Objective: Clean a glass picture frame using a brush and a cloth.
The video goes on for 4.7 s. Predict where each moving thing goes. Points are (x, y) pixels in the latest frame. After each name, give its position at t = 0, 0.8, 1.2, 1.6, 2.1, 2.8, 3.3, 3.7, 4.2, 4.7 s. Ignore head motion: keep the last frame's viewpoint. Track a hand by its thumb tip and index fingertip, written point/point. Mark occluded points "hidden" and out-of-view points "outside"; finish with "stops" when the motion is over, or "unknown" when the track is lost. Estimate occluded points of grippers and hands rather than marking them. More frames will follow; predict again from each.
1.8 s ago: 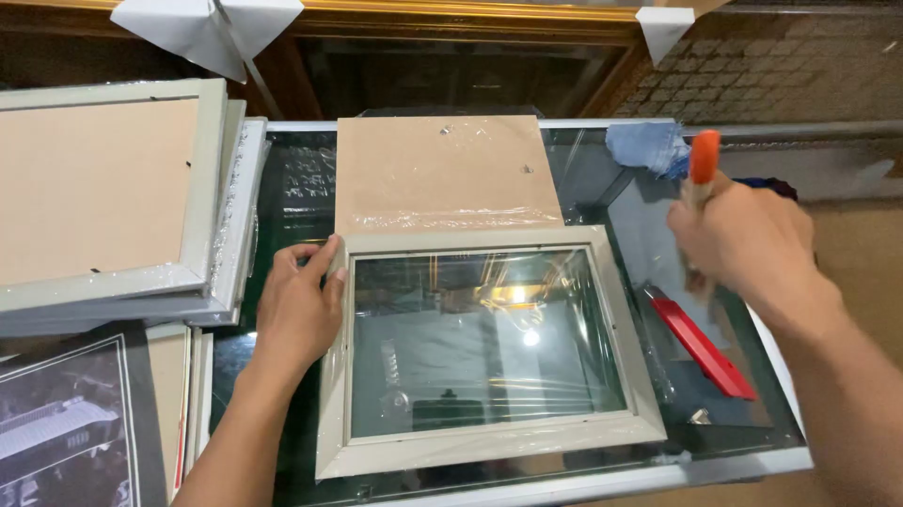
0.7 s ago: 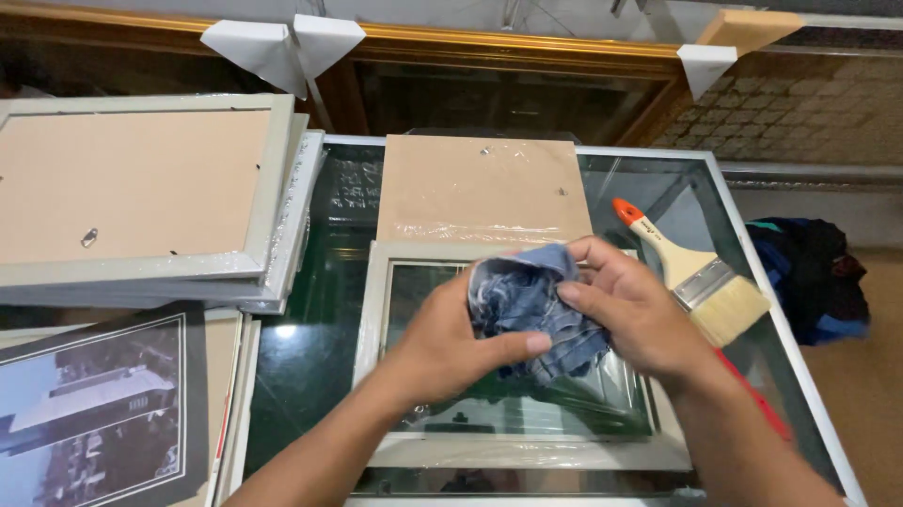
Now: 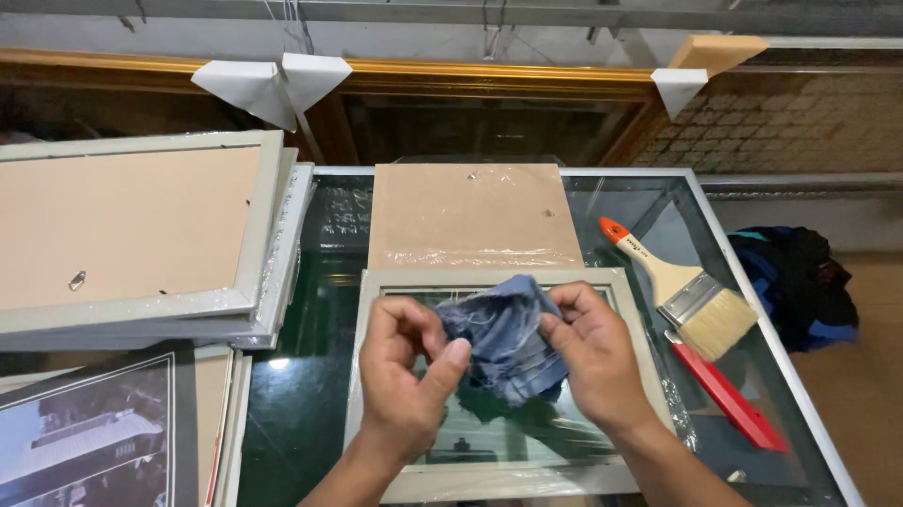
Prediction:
blue denim cloth: (504, 339) (504, 296) (614, 287) (539, 314) (460, 365) (501, 315) (585, 288) (565, 269) (503, 297) (597, 276)
pale picture frame with glass pane: (505, 377) (505, 377) (503, 363) (500, 364) (494, 359) stops
left hand: (460, 340)/(430, 333) (508, 346)/(505, 303) (376, 301)/(373, 274) (374, 303)/(367, 269) (409, 346)/(436, 303) (455, 331)/(457, 304) (494, 402)/(497, 373) (538, 328)/(535, 319) (489, 268)/(491, 253) (525, 189)/(540, 162)
right hand: (542, 317)/(540, 312) (501, 345)/(498, 293) (624, 297)/(636, 329) (541, 346)/(542, 318) (485, 383)/(471, 328) (530, 290)/(516, 280) (609, 202)/(592, 197) (586, 213)/(582, 221) (531, 301)/(524, 243) (596, 185)/(611, 161)

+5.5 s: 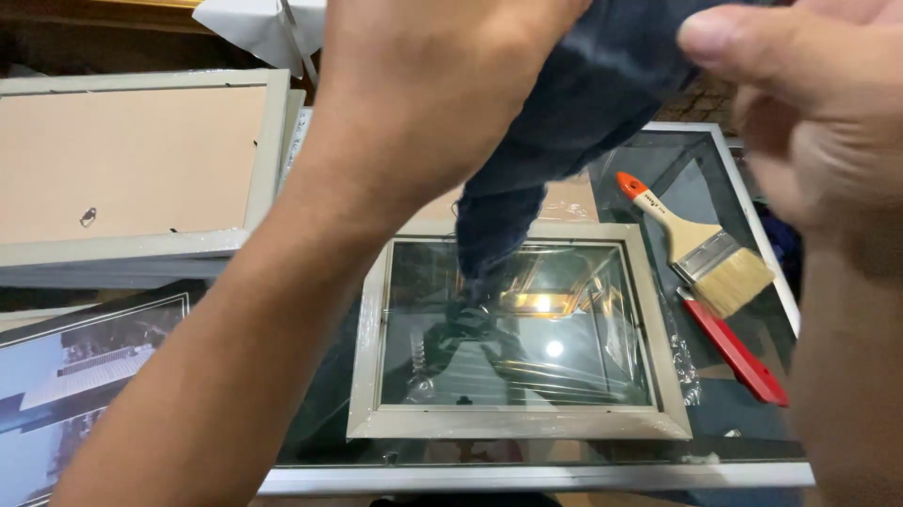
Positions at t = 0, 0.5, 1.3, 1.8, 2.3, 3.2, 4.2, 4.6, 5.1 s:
blue denim cloth: (578, 99) (593, 142) (524, 333) (498, 381) (520, 365) (552, 315) (595, 293) (580, 310) (584, 404)
right hand: (674, 43)/outside (642, 60)/outside (588, 448)/(573, 437) (524, 293)/(536, 280) (586, 322)/(576, 301) (594, 337)/(611, 324) (624, 335)/(617, 223) (594, 309)/(603, 266) (631, 351)/(643, 385)

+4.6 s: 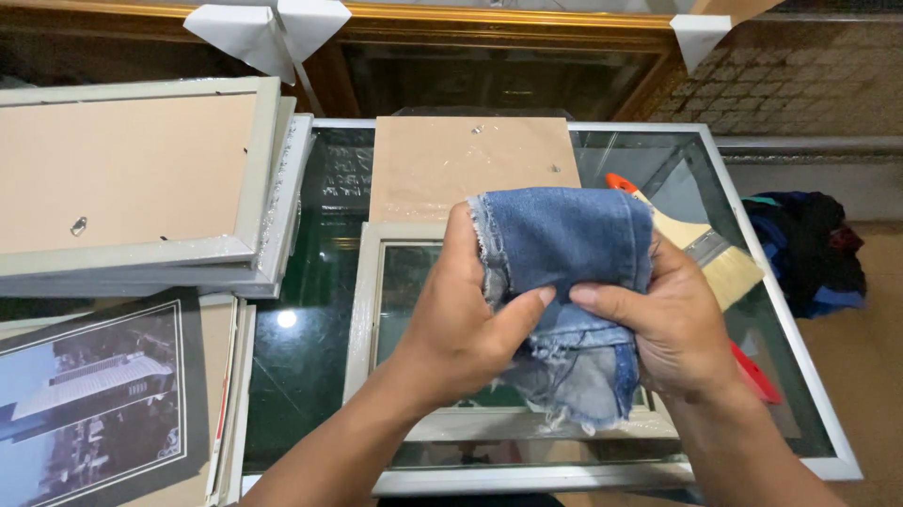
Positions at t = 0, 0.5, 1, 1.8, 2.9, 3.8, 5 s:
blue denim cloth: (562, 296) (565, 385) (506, 260) (549, 272) (488, 350) (549, 299) (582, 277)
left hand: (547, 288)/(517, 228) (507, 368)/(512, 292) (490, 273)/(471, 253) (373, 294)/(371, 256) (375, 296)/(374, 256) (382, 382)/(374, 329) (377, 379)/(372, 326)
right hand: (576, 295)/(584, 253) (607, 331)/(620, 363) (527, 284)/(523, 235) (547, 307)/(559, 267) (532, 376)/(485, 333) (547, 338)/(548, 289) (586, 306)/(596, 265)

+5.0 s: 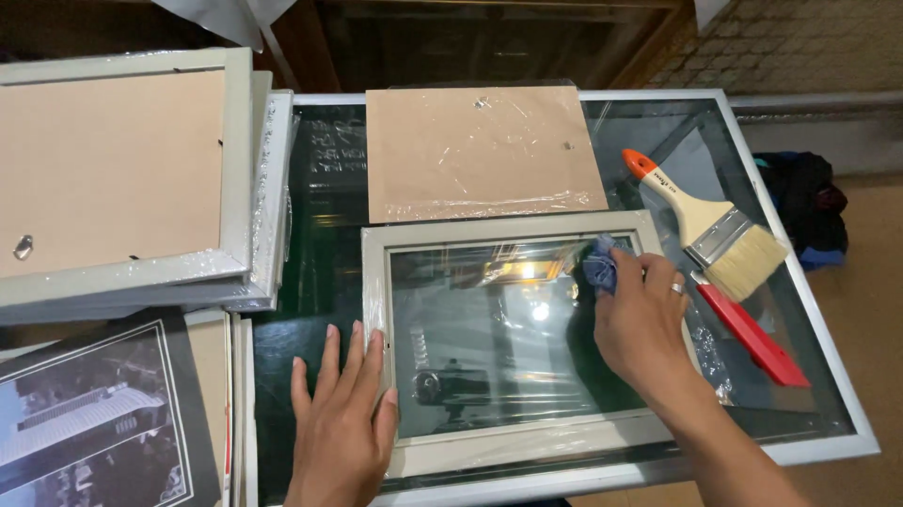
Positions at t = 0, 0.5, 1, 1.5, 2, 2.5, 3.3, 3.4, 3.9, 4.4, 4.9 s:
blue denim cloth: (600, 268) (405, 275) (552, 380) (425, 386) (431, 319) (549, 266) (486, 379) (481, 391) (468, 383) (484, 406) (441, 325)
left hand: (389, 393)/(379, 335) (385, 397)/(374, 335) (390, 394)/(379, 333) (386, 392)/(377, 330) (386, 393)/(378, 333) (383, 393)/(375, 333) (393, 399)/(354, 331) (439, 428)/(385, 336) (473, 437)/(355, 366) (431, 385)/(474, 328) (431, 327)/(421, 273)
right hand: (604, 299)/(614, 254) (441, 301)/(402, 267) (605, 413)/(544, 378) (490, 399)/(432, 373) (456, 370)/(445, 313) (562, 307)/(557, 257) (508, 377)/(480, 334) (502, 369)/(492, 325) (521, 359)/(510, 317) (496, 369)/(474, 325) (556, 298)/(565, 248)

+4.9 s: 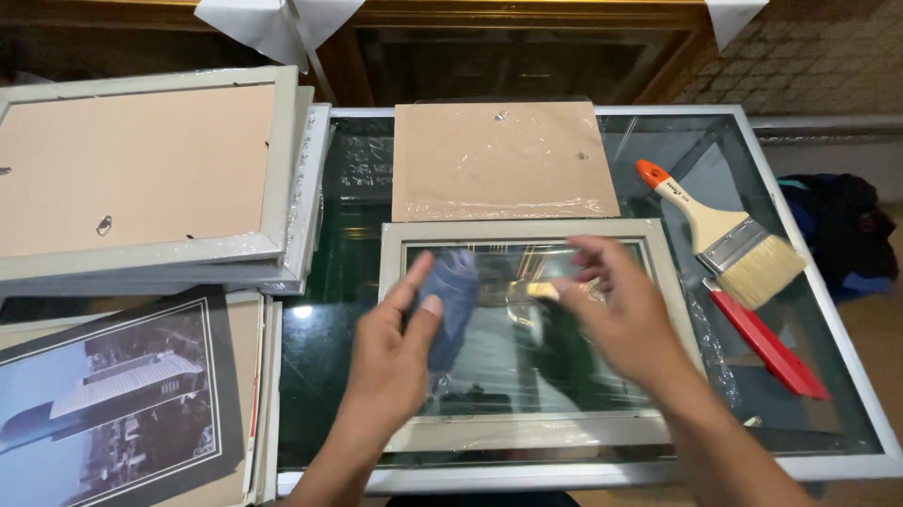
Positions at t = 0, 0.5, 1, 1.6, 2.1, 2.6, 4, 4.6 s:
blue denim cloth: (449, 307) (433, 254) (569, 247) (642, 316) (539, 367) (632, 361) (548, 262) (604, 236)
pale picture frame with glass pane: (536, 328) (528, 327) (518, 328) stops
left hand: (438, 307)/(434, 261) (440, 278)/(426, 246) (566, 274)/(562, 243) (614, 323)/(633, 299) (506, 366)/(534, 353) (584, 371)/(612, 346) (540, 268)/(522, 256) (594, 264)/(579, 254)
right hand: (557, 287)/(569, 243) (646, 253)/(659, 230) (647, 256)/(650, 235) (642, 255)/(646, 226) (644, 255)/(649, 226) (647, 247)/(651, 224) stops

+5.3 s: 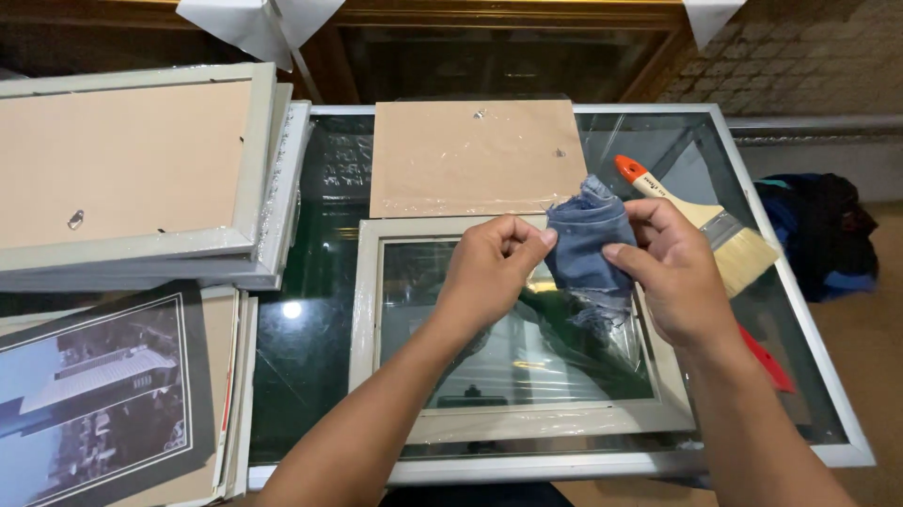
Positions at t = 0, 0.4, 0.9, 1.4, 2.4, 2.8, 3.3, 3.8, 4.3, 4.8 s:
blue denim cloth: (591, 251) (563, 271) (537, 273) (546, 271) (422, 242) (441, 295) (429, 317) (614, 258) (516, 306) (566, 277)
left hand: (546, 232)/(535, 238) (562, 253)/(539, 237) (543, 263)/(514, 254) (369, 275)/(356, 245) (371, 269)/(370, 238) (369, 269)/(366, 238) (367, 272)/(364, 239) (419, 428)/(356, 318) (439, 455)/(360, 350) (440, 457)/(354, 351)
right hand: (602, 246)/(611, 207) (560, 271)/(567, 231) (550, 315)/(557, 271) (544, 295)/(564, 255) (457, 263)/(426, 234) (454, 317)/(456, 278) (458, 339)/(448, 318) (617, 258)/(630, 228) (529, 342)/(531, 313) (577, 281)/(589, 254)

